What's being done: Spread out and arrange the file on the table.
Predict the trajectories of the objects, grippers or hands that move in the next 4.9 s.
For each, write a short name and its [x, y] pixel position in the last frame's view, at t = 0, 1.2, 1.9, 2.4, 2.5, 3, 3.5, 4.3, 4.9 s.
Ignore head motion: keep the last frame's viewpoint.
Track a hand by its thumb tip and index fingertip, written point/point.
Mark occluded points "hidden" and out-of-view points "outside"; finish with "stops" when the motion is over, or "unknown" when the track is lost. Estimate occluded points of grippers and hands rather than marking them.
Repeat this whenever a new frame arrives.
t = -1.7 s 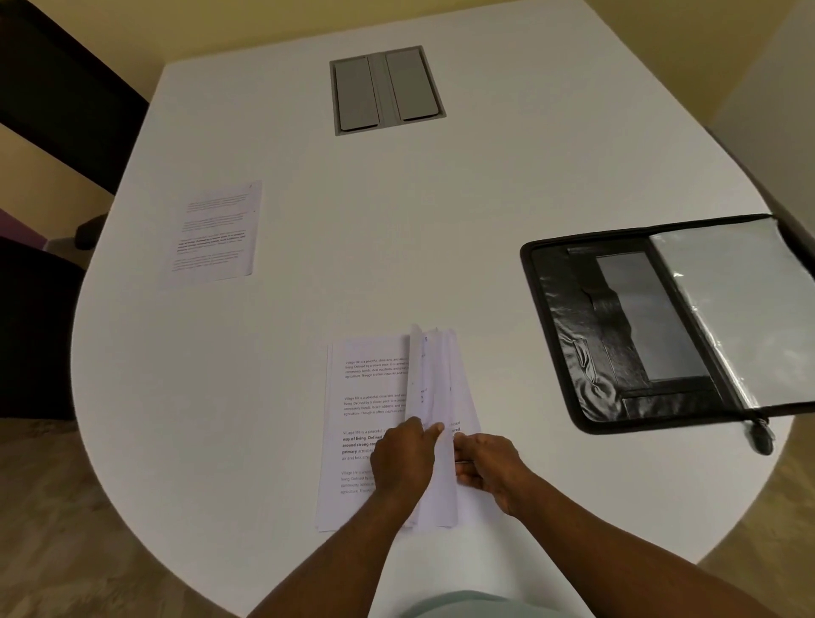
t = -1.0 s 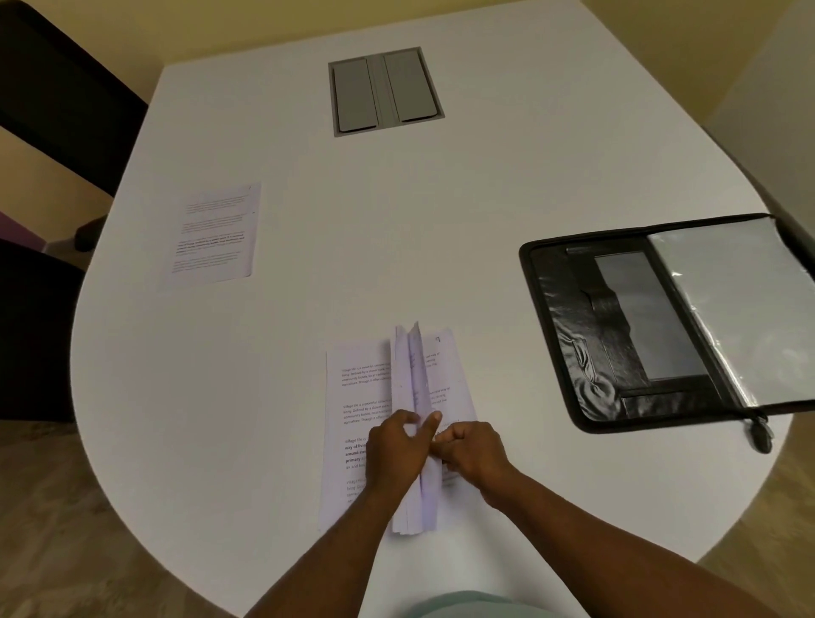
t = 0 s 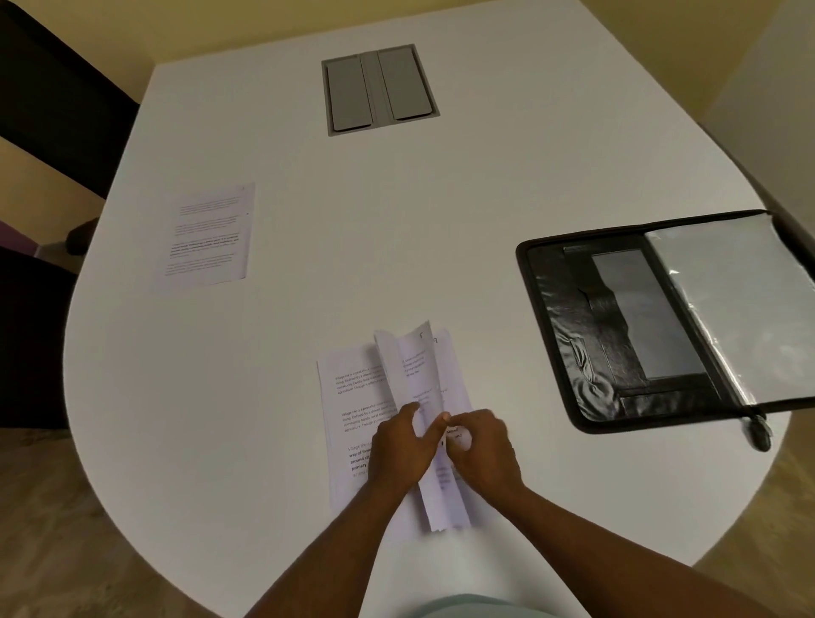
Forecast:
printed sheet numbered 2: hidden hidden hidden [435, 389] [435, 389] [439, 427] [509, 317] [372, 235] [316, 230]
left hand: [446, 411]/[419, 398] [410, 397]/[408, 431] [434, 401]/[425, 399] [434, 389]/[412, 374] [428, 400]/[404, 370] [414, 413]/[403, 363] [459, 425]/[426, 370] [321, 290]/[314, 269] [285, 260]/[272, 257]
right hand: [436, 426]/[447, 433] [463, 434]/[471, 436] [454, 426]/[466, 447] [437, 423]/[429, 416] [441, 428]/[437, 420] [451, 431]/[464, 434] [553, 303]/[556, 312] [421, 224]/[420, 232] [350, 219]/[361, 212]

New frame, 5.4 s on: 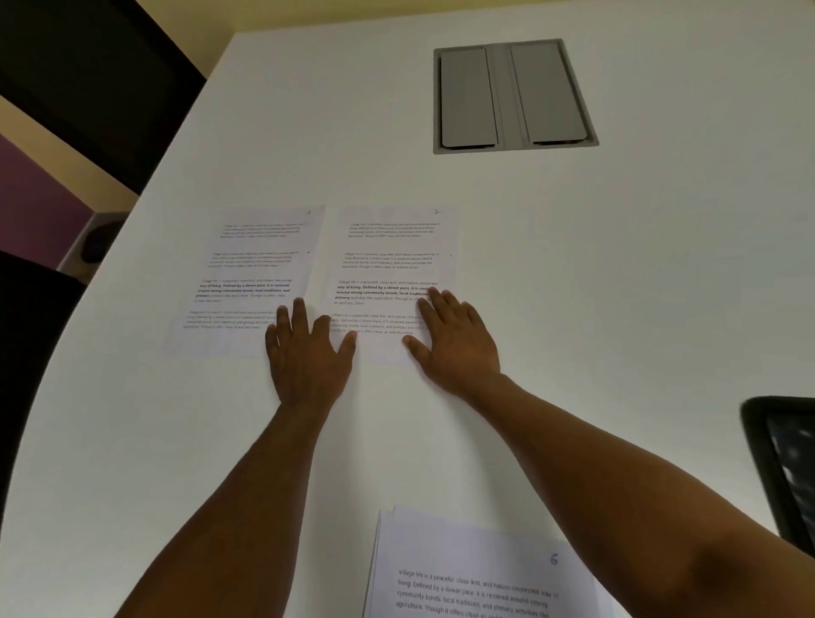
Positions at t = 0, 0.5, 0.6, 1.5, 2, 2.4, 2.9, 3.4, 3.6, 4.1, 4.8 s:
stack of printed papers: [481, 580] [481, 580] [481, 580] outside outside outside outside outside outside outside outside
left hand: [350, 334]/[324, 322] [389, 419]/[359, 393] [409, 505]/[377, 465] outside outside outside outside outside outside outside outside
right hand: [409, 334]/[426, 294] [472, 392]/[487, 351] [519, 470]/[530, 419] outside outside outside outside outside outside outside outside

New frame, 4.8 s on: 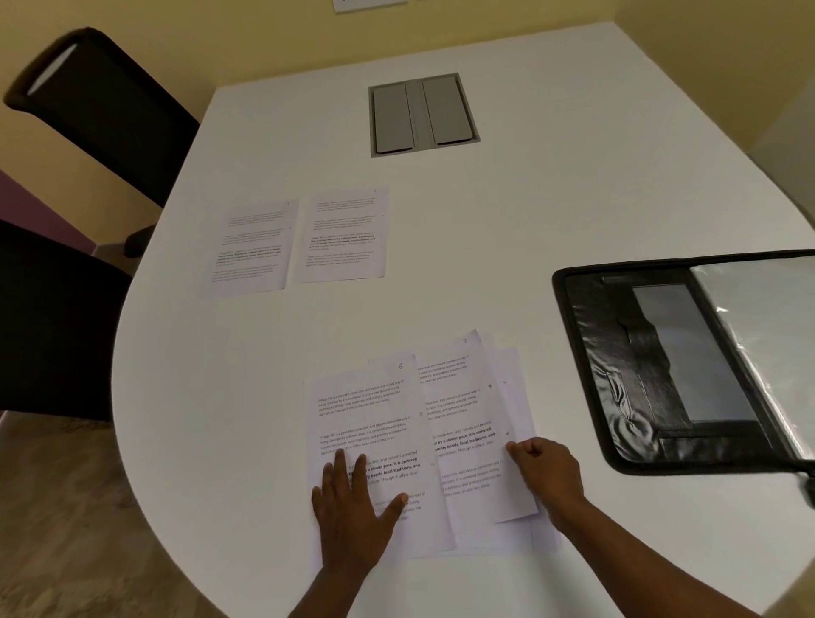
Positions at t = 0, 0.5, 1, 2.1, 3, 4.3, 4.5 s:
printed sheet numbered 3: hidden hidden hidden hidden hidden [563, 376] [600, 307]
left hand: [404, 489]/[364, 461] [452, 453]/[427, 420] [454, 467]/[429, 432] [448, 432]/[445, 430] [469, 417]/[466, 434] [478, 420]/[440, 407] [482, 411]/[438, 395]
right hand: [512, 443]/[515, 462] [503, 447]/[514, 438] [505, 465]/[526, 439] [498, 464]/[522, 437] [464, 453]/[487, 467] [594, 353]/[604, 360] [673, 278]/[666, 280]

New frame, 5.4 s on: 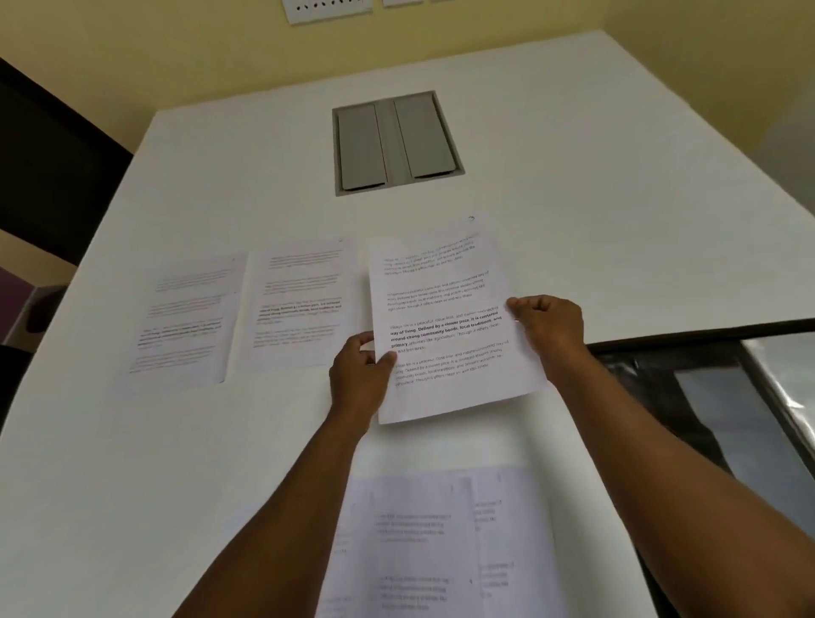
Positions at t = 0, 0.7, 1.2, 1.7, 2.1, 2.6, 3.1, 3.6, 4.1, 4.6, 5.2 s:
stack of printed papers: [427, 561] [427, 561] [427, 561] [427, 561] [427, 561] [427, 561] [386, 546] [371, 555] stops
printed sheet numbered 2: [301, 306] [305, 300] [275, 309] [260, 306] stops
printed sheet numbered 3: [451, 321] [415, 287] [386, 290] [356, 290] stops
left hand: [394, 352]/[375, 334] [304, 319]/[276, 305] [253, 347]/[218, 334] [236, 345]/[201, 334] [279, 400]/[257, 384] outside/[385, 581] outside outside outside outside outside
right hand: [507, 299]/[510, 309] [427, 285]/[447, 262] [361, 325]/[376, 291] [332, 326]/[347, 292] [390, 388]/[405, 368] [521, 615]/[518, 605] outside outside outside outside outside

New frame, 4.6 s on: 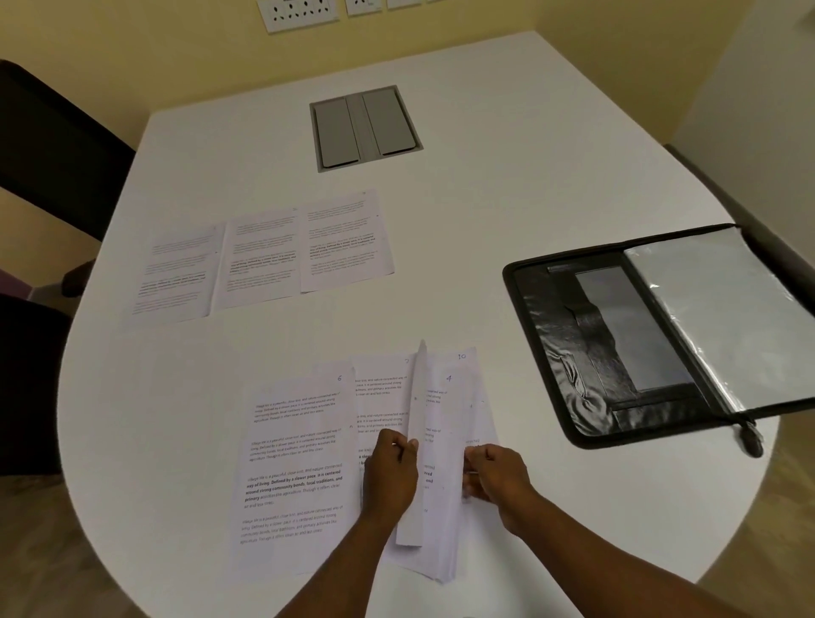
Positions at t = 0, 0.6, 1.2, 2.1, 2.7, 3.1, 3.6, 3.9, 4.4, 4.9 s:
stack of printed papers: [367, 465] [363, 466] [365, 473] [376, 472] [431, 439] [431, 439] [431, 439] [431, 439] [431, 439] [371, 459]
printed sheet numbered 4: [443, 465] [441, 464] [466, 389] [552, 274] [462, 218] [441, 215] [429, 222] stops
left hand: [412, 440]/[407, 451] [407, 437]/[401, 450] [422, 424]/[421, 448] [443, 381]/[429, 371] [415, 245]/[410, 231] [408, 236]/[400, 229] [400, 231]/[389, 228] [406, 260]/[398, 257] [409, 428]/[402, 414] [391, 481]/[357, 446]
right hand: [470, 453]/[463, 464] [458, 451]/[457, 444] [481, 389]/[489, 397] [597, 213]/[603, 215] [506, 196]/[510, 198] [478, 194]/[474, 194] [462, 199]/[474, 205] [473, 222]/[479, 228] [492, 388]/[509, 368] [498, 427]/[504, 417]

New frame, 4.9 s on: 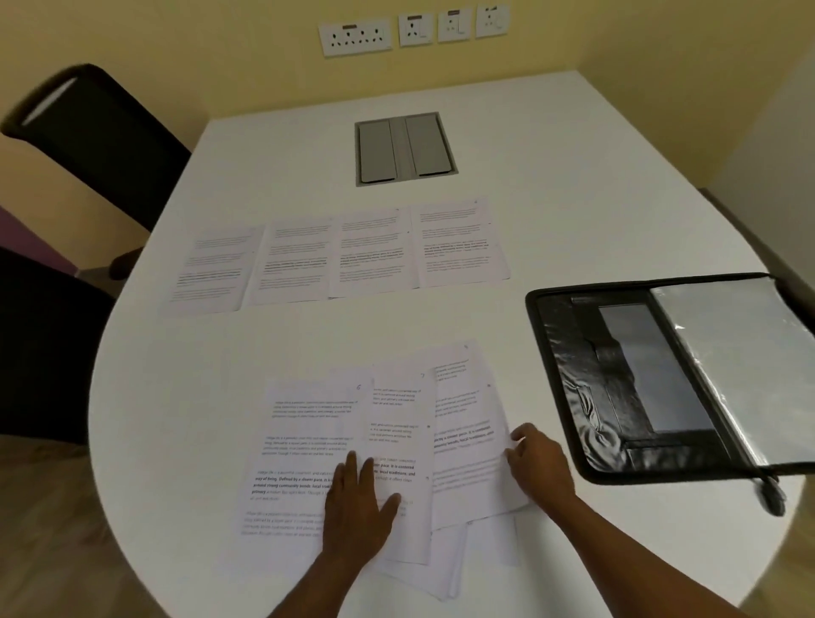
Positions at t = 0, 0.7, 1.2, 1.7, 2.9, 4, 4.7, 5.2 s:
stack of printed papers: [376, 469] [370, 475] [364, 476] [357, 476] [371, 439] stops
printed sheet numbered 5: hidden [445, 467] [441, 473] [442, 473] [551, 320] [547, 238] stops
left hand: [396, 489]/[366, 451] [408, 459]/[404, 459] [403, 457]/[399, 458] [398, 454]/[391, 454] [498, 320]/[486, 293] [517, 232]/[508, 226] [508, 296]/[501, 291] [444, 493]/[422, 475]
right hand: [508, 450]/[515, 440] [432, 487]/[433, 461] [451, 466]/[467, 451] [459, 455]/[468, 479] [611, 277]/[605, 294] [575, 212]/[586, 206] [550, 272]/[553, 272] [502, 447]/[499, 428]

